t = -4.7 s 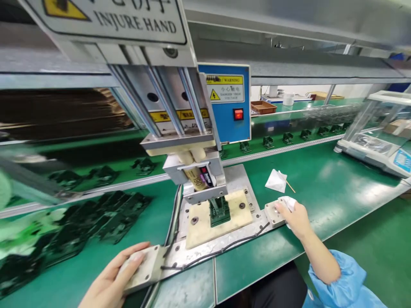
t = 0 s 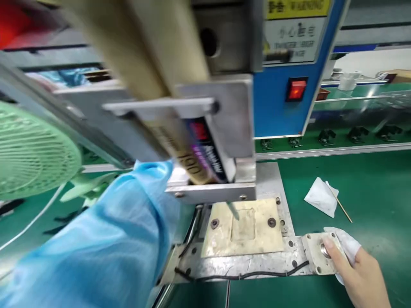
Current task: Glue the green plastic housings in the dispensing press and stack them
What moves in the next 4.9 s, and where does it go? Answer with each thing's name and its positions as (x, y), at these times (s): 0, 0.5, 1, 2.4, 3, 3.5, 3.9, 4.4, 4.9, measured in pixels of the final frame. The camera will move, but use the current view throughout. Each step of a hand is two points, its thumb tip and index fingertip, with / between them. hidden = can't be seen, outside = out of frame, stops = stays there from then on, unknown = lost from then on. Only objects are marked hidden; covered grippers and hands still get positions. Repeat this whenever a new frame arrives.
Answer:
green plastic housing: hidden hidden (185, 198) (238, 230) stops
right hand: (323, 241)/(324, 239) (323, 238)/(321, 233) (326, 235)/(322, 231) (324, 236)/(322, 228) (322, 234)/(321, 228) (323, 234)/(322, 229) (324, 235)/(325, 230) (328, 236)/(331, 229) (329, 235)/(334, 226)

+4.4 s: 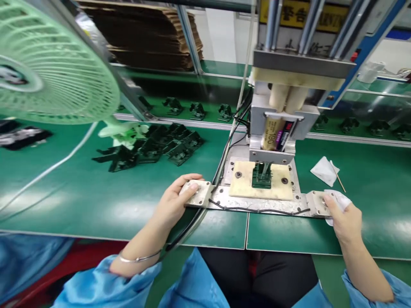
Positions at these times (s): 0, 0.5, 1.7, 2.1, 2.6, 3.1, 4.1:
green plastic housing: (262, 176) (262, 176) (262, 176) (262, 176) (265, 174) (238, 297) outside
crumpled white wiping cloth: (339, 201) (342, 201) (342, 199) (342, 199) (339, 199) (357, 219) outside
left hand: (200, 183)/(200, 178) (200, 182)/(201, 178) (203, 182)/(200, 176) (212, 181)/(205, 165) (267, 178)/(260, 166) (257, 239)/(274, 279) outside/(255, 282)
right hand: (324, 195)/(325, 194) (325, 194)/(327, 193) (325, 193)/(326, 193) (324, 194)/(327, 193) (323, 194)/(323, 194) (339, 216)/(332, 203) outside

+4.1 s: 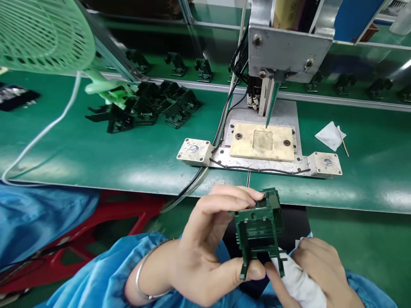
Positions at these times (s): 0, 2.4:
crumpled white wiping cloth: (301, 282) (343, 169)
left hand: (264, 276)/(250, 208) (246, 140)/(243, 136)
right hand: (276, 254)/(278, 266) (333, 162)/(325, 163)

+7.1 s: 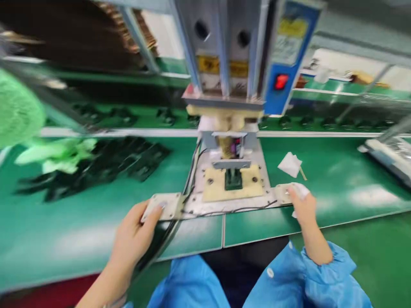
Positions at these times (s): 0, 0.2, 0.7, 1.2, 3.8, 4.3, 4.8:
left hand: (160, 206)/(160, 206) (159, 208)/(159, 204) (210, 193)/(196, 167) (237, 184)/(228, 174) unknown
right hand: (288, 188)/(289, 184) (291, 187)/(294, 185) (291, 187)/(294, 184) (290, 187)/(292, 184) (294, 185)/(286, 191) (296, 190)/(288, 190) (298, 191)/(292, 191)

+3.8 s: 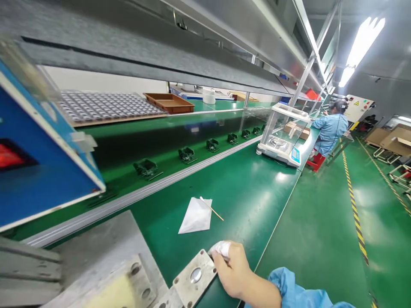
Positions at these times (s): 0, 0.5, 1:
crumpled white wiping cloth: (220, 249) (227, 250) (233, 246)
right hand: (211, 252)/(207, 268) (217, 257)/(211, 261) (221, 252)/(219, 250)

